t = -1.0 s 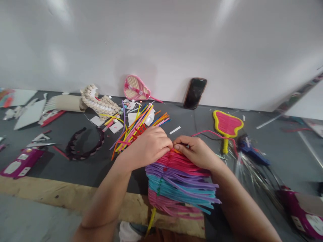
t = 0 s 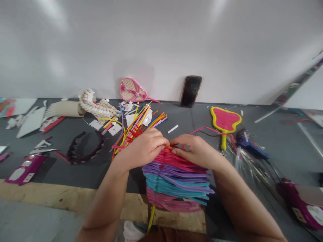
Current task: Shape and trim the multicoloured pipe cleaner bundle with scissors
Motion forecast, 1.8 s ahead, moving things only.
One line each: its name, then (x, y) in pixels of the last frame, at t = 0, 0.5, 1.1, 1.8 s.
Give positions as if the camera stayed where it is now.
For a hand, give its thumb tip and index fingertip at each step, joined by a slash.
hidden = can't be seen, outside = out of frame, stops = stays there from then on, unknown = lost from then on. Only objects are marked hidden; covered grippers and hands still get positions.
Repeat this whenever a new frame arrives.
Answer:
multicoloured pipe cleaner bundle: (171, 177) (169, 184) (165, 199) (163, 207)
left hand: (164, 145)/(169, 148) (165, 153)/(169, 153) (157, 166)/(163, 166) (149, 171)/(160, 174)
right hand: (174, 149)/(168, 148) (172, 154)/(167, 159) (169, 169)/(163, 171) (172, 173)/(168, 175)

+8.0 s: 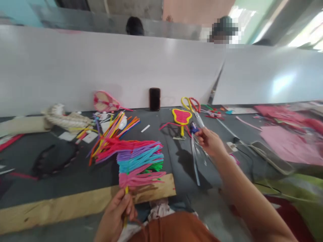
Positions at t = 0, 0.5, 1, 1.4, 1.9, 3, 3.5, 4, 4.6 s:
multicoloured pipe cleaner bundle: (137, 160) (131, 165) (131, 160) (137, 149) (145, 139) (108, 145) (114, 140) (147, 146) (144, 146)
scissors with red and yellow handles: (195, 113) (184, 136) (175, 155) stops
left hand: (131, 193)/(129, 201) (125, 194)/(125, 191) (126, 178)/(123, 176) (126, 172)/(125, 169) (128, 156)/(128, 158) (134, 137)/(136, 137) unknown

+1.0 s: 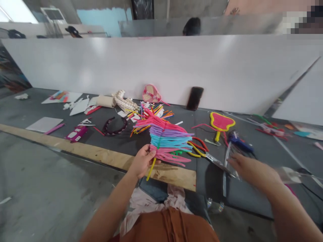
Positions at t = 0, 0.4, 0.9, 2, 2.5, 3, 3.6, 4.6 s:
multicoloured pipe cleaner bundle: (165, 139) (171, 132) (181, 126) (146, 125) (156, 120) (179, 134) (177, 133) (179, 124)
left hand: (159, 150)/(155, 150) (160, 146)/(158, 144) (163, 135)/(162, 138) (167, 125)/(168, 126) unknown
right hand: (227, 162)/(229, 164) (203, 131)/(199, 127) (191, 113)/(188, 113) (187, 109)/(183, 114) (176, 118)/(174, 114) (191, 105)/(180, 117) (183, 117)/(180, 123) (188, 114)/(186, 119)

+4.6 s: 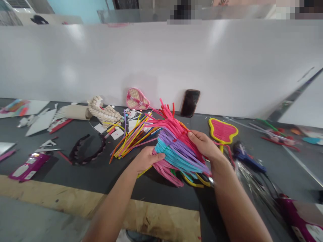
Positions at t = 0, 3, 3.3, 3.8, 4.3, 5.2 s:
multicoloured pipe cleaner bundle: (174, 148) (161, 184) (158, 184) (164, 187) (162, 190) (168, 182)
left hand: (168, 155)/(168, 154) (146, 165)/(151, 157) (152, 161)/(155, 152) (164, 155)/(162, 150) (163, 156)/(160, 154) (150, 173)/(147, 168)
right hand: (185, 134)/(182, 138) (171, 167)/(171, 159) (168, 165)/(168, 157) (168, 156)/(165, 149) (169, 151)/(166, 157) (175, 160)/(175, 159)

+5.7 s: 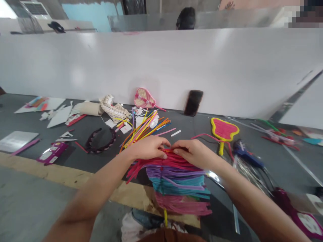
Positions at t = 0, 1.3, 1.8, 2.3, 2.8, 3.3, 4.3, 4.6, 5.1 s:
multicoloured pipe cleaner bundle: (173, 178) (168, 175) (168, 176) (151, 131) (163, 138) (176, 167) (173, 171) stops
left hand: (167, 156)/(172, 147) (171, 154)/(170, 159) (169, 152)/(168, 157) (151, 127)/(152, 128) (153, 125)/(152, 128) (156, 167)/(161, 168) (161, 185)/(172, 173) (161, 178)/(168, 167) (160, 178)/(168, 171)
right hand: (175, 150)/(170, 152) (181, 158)/(178, 160) (173, 154)/(173, 156) (189, 138)/(182, 140) (190, 155)/(186, 153) unknown

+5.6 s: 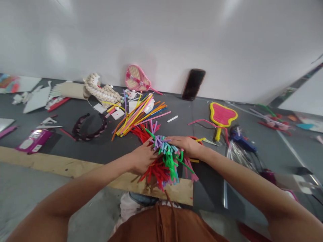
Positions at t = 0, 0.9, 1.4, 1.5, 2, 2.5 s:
multicoloured pipe cleaner bundle: (164, 159) (167, 153) (159, 141) (160, 143) (159, 156) (156, 149)
left hand: (152, 167)/(165, 154) (156, 164)/(164, 155) (151, 117)/(155, 123) (154, 122)/(159, 127) (161, 159)/(163, 148) (165, 146)/(165, 140)
right hand: (175, 149)/(164, 144) (173, 141)/(168, 130) (190, 156)/(181, 138) (182, 161)/(175, 139) (169, 149)/(169, 143) (160, 160)/(172, 128)

